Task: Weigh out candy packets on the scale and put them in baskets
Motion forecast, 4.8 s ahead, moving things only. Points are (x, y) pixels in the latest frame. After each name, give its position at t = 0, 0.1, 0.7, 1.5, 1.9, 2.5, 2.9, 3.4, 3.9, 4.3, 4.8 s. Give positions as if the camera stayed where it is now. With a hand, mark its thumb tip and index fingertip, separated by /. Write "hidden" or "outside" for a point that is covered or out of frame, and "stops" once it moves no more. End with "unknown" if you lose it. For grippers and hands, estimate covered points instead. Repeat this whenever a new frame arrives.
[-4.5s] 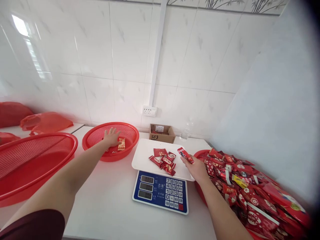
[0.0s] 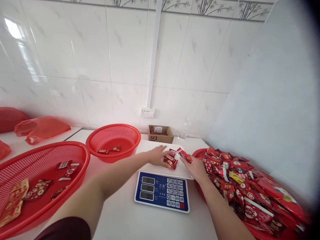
red candy packet with white edge stripes: (185, 155) (185, 155) (178, 159) (169, 163) stops
red and yellow candy packet: hidden hidden hidden hidden hidden hidden hidden (191, 148) (164, 151) stops
handful of red candy packets: (170, 159) (173, 160) (161, 156) (132, 150) (118, 147) stops
left hand: (169, 168)/(172, 151) (176, 172)/(178, 157) (164, 155)/(164, 151) (131, 141)/(131, 136) (143, 144)/(143, 145) (129, 160)/(129, 164) (129, 160)/(129, 164) (131, 162)/(131, 165) stops
right hand: (181, 156)/(182, 158) (182, 156)/(182, 158) (178, 160)/(178, 154) (179, 159)/(176, 161) (183, 157)/(181, 156) (219, 172)/(211, 162) (197, 166)/(197, 160) (201, 147)/(198, 149) (200, 162)/(199, 154) (218, 163)/(213, 161) (214, 160)/(209, 154)

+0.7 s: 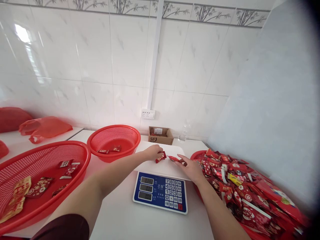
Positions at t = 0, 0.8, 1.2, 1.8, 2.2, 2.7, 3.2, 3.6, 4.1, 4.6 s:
red candy packet with white edge stripes: (177, 160) (168, 164) stops
red and yellow candy packet: hidden hidden hidden hidden hidden (190, 149) (163, 151) stops
handful of red candy packets: (161, 157) (132, 150) (118, 147) stops
left hand: (163, 156)/(164, 152) (131, 142)/(131, 137) (143, 145)/(143, 145) (129, 159)/(128, 164) (128, 160)/(129, 164) (130, 161)/(131, 165) stops
right hand: (177, 161)/(177, 156) (178, 160)/(175, 162) (182, 158)/(180, 158) (217, 173)/(210, 164) (196, 168)/(196, 161) (200, 149)/(197, 150) (199, 164)/(198, 155) (217, 164)/(212, 162) (213, 161)/(208, 156) (211, 172)/(208, 164)

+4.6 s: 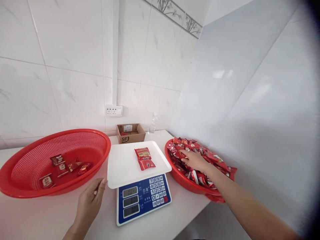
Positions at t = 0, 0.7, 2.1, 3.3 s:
right hand: (183, 158)/(179, 151) (192, 148)/(191, 141) (180, 154)/(179, 151) (132, 162)/(133, 152)

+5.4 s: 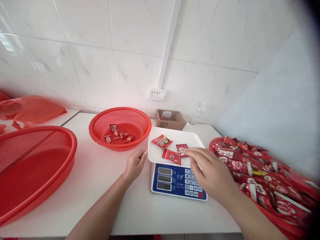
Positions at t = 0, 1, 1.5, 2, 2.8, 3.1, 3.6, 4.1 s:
dark red packet with white emblem: hidden hidden hidden (227, 162) (193, 156) stops
right hand: (194, 163)/(183, 156) (188, 144)/(185, 138) (231, 158)/(227, 157) (223, 160)/(224, 160) (199, 152)/(197, 147) (216, 157)/(213, 156) (217, 160)/(215, 158) (217, 159)/(215, 157)

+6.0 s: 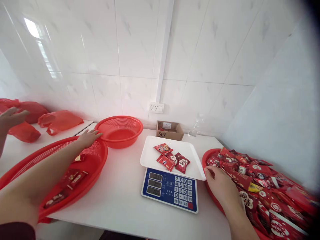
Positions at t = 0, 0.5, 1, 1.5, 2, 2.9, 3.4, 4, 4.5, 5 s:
red plastic basket: (58, 179) (51, 167) stops
red candy packet with white edge stripes: (166, 162) (166, 162) (172, 152) hidden hidden hidden hidden hidden hidden hidden
red and yellow candy packet: (163, 149) (163, 149) (164, 145) (125, 140) stops
dark red candy packet: (172, 158) (172, 158) (172, 158) (172, 158) (187, 160) (180, 155) hidden hidden hidden hidden
dark red packet with white emblem: (182, 165) (182, 165) (182, 165) (182, 165) (189, 162) (174, 161) (150, 130) hidden hidden hidden
left hand: (94, 139)/(102, 137) (155, 163)/(159, 147) (165, 153)/(171, 150) (156, 142)/(157, 132) (194, 172)/(191, 160) (181, 157)/(179, 152) (151, 134)/(150, 130) (133, 143)/(133, 137) (128, 170)/(131, 162) (127, 168)/(130, 162)

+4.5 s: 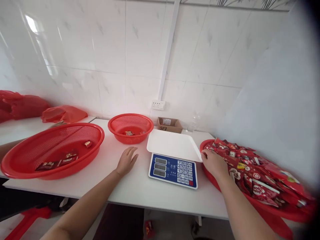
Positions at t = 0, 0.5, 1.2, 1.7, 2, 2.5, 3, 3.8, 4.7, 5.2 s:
left hand: (137, 155)/(139, 149) (136, 154)/(138, 149) (133, 151)/(134, 149) (136, 162)/(139, 158) (136, 161)/(140, 161) (139, 163)/(140, 163) (144, 150)/(142, 151) (149, 144)/(148, 144) (149, 141)/(148, 141) (144, 142)/(143, 142)
right hand: (204, 153)/(202, 154) (203, 153)/(202, 154) (203, 153)/(201, 152) (202, 152)/(202, 151) (201, 151)/(201, 152) (205, 152)/(203, 150) (205, 155)/(202, 156) (209, 150)/(206, 143) (215, 151)/(213, 147) (209, 150)/(208, 145)

